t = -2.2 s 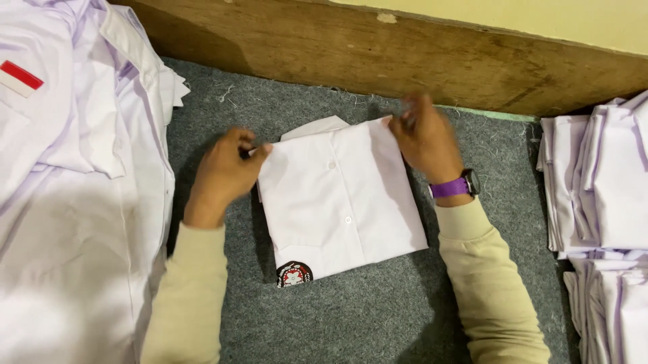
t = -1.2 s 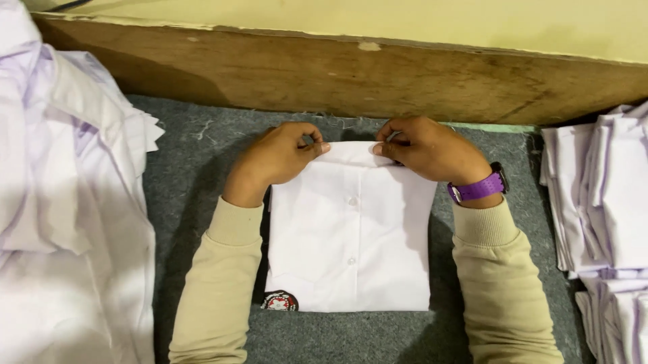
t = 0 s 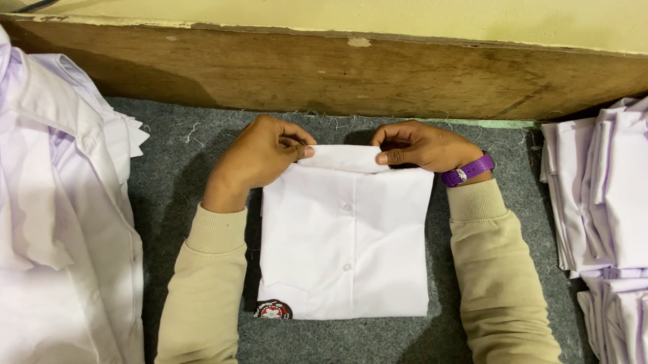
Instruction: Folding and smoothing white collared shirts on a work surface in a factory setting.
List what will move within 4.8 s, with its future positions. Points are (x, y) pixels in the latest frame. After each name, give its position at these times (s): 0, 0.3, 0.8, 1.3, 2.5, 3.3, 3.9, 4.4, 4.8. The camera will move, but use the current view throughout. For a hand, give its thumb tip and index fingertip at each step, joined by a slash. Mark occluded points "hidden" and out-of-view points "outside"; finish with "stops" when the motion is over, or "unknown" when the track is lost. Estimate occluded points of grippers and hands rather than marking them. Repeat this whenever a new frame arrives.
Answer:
left hand: (310, 152)/(311, 148) (309, 170)/(306, 152) (308, 170)/(311, 148) (313, 159)/(310, 147) (282, 287)/(256, 255) (314, 187)/(320, 166) (322, 171)/(312, 170) (312, 176)/(299, 166) (326, 241)/(313, 198)
right hand: (377, 161)/(372, 157) (375, 164)/(373, 158) (375, 163)/(374, 153) (373, 157)/(378, 163) (335, 172)/(336, 158) (324, 203)/(326, 169) (361, 171)/(366, 163) (363, 170)/(372, 158) (360, 185)/(360, 159)

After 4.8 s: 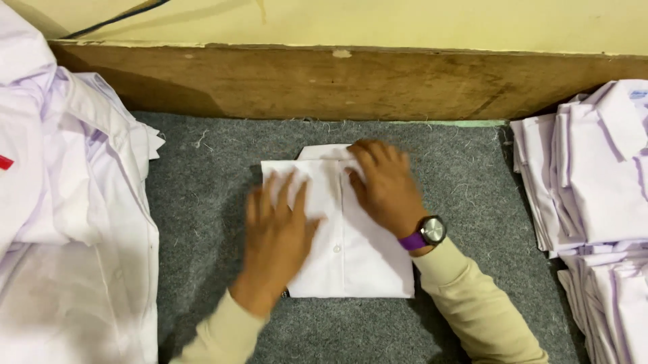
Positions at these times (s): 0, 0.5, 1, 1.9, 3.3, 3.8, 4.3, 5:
left hand: (321, 221)/(307, 182) (338, 258)/(322, 218) (339, 210)/(312, 173) (329, 244)/(320, 207) (340, 200)/(337, 168) (273, 170)/(263, 149) (269, 170)/(258, 151) (337, 245)/(322, 208)
right hand: (350, 173)/(348, 150) (327, 195)/(332, 162) (347, 198)/(355, 166) (340, 247)/(341, 210) (340, 232)/(343, 195) (307, 308)/(289, 267) (315, 273)/(309, 229) (364, 200)/(381, 167)

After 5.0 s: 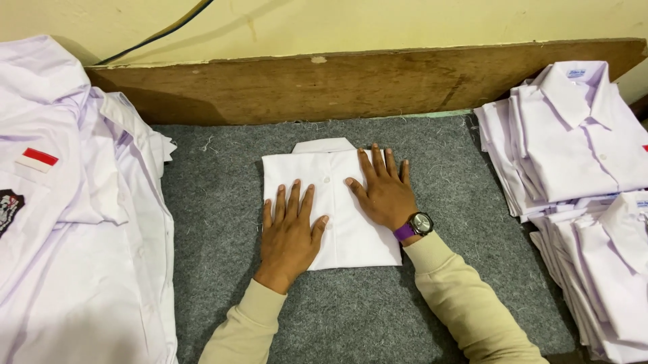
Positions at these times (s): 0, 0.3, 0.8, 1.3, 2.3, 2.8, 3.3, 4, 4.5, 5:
left hand: (326, 216)/(311, 188) (278, 178)/(260, 156) (265, 176)/(263, 176) (266, 177)/(263, 179) (270, 163)/(260, 149) (268, 163)/(263, 156) (269, 164)/(258, 147) (277, 189)/(272, 182) (263, 240)/(247, 221) (261, 252)/(245, 241)
right hand: (346, 178)/(360, 152) (381, 164)/(389, 142) (385, 171)/(387, 175) (388, 173)/(391, 190) (297, 147)/(284, 136) (270, 157)/(266, 153) (269, 156)/(266, 153) (262, 152)/(262, 153) (267, 158)/(271, 157) (269, 158)/(276, 159)

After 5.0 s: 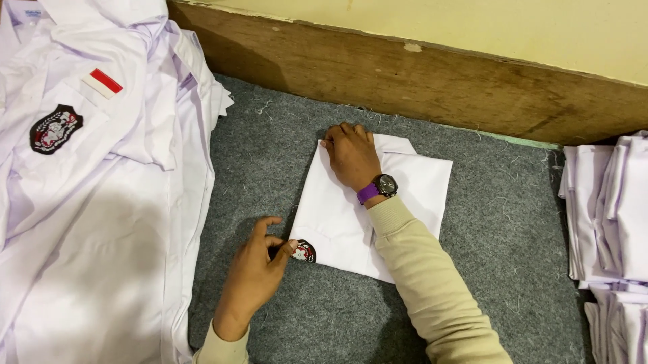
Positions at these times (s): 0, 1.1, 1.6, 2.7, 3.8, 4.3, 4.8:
left hand: (296, 241)/(280, 222) (295, 241)/(291, 246) (288, 244)/(283, 251) (425, 283)/(420, 233) (401, 188)/(393, 150) (378, 195)/(382, 163) (364, 226)/(353, 187)
right hand: (324, 141)/(329, 144) (325, 140)/(331, 144) (326, 140)/(330, 144) (400, 192)/(405, 166) (404, 188)/(420, 161) (399, 207)/(412, 175) (361, 245)/(370, 207)

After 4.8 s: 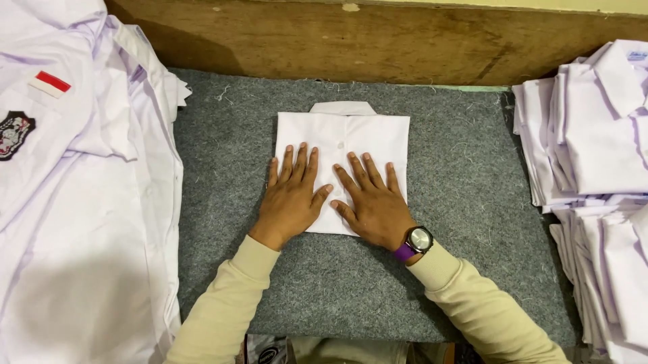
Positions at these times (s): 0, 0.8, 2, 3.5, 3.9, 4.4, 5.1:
left hand: (331, 185)/(316, 152) (272, 173)/(272, 182) (272, 212)/(261, 217) (419, 267)/(411, 216) (415, 291)/(418, 240) (320, 167)/(315, 137) (304, 221)/(310, 181)
right hand: (331, 203)/(335, 169) (269, 117)/(277, 121) (267, 113)/(281, 114) (358, 140)/(355, 112) (355, 141)/(353, 112) (315, 185)/(315, 150) (379, 193)/(378, 168)

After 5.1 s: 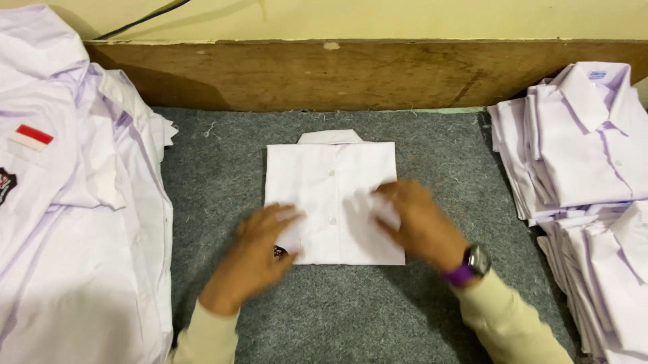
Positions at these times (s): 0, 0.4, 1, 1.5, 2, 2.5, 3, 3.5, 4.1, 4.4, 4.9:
folded white collared shirt with crest and flag patch: (332, 201) (332, 201) (334, 220) (356, 280) (333, 188) stops
left hand: (301, 255)/(304, 214) (276, 267)/(286, 242) (268, 282)/(273, 272) (254, 221)/(266, 212) (276, 142)/(262, 129) (275, 181)/(254, 151) (289, 240)/(288, 218) (276, 234)/(278, 223) (298, 256)/(300, 254) (337, 338)/(321, 356) (284, 237)/(271, 237)
right hand: (374, 221)/(371, 197) (390, 266)/(381, 244) (410, 281)/(403, 270) (474, 211)/(477, 197) (380, 127)/(390, 116) (352, 135)/(351, 119) (318, 210)/(313, 196) (396, 130)/(396, 131) (437, 158)/(451, 142) (436, 159)/(447, 147) (383, 139)/(386, 130)

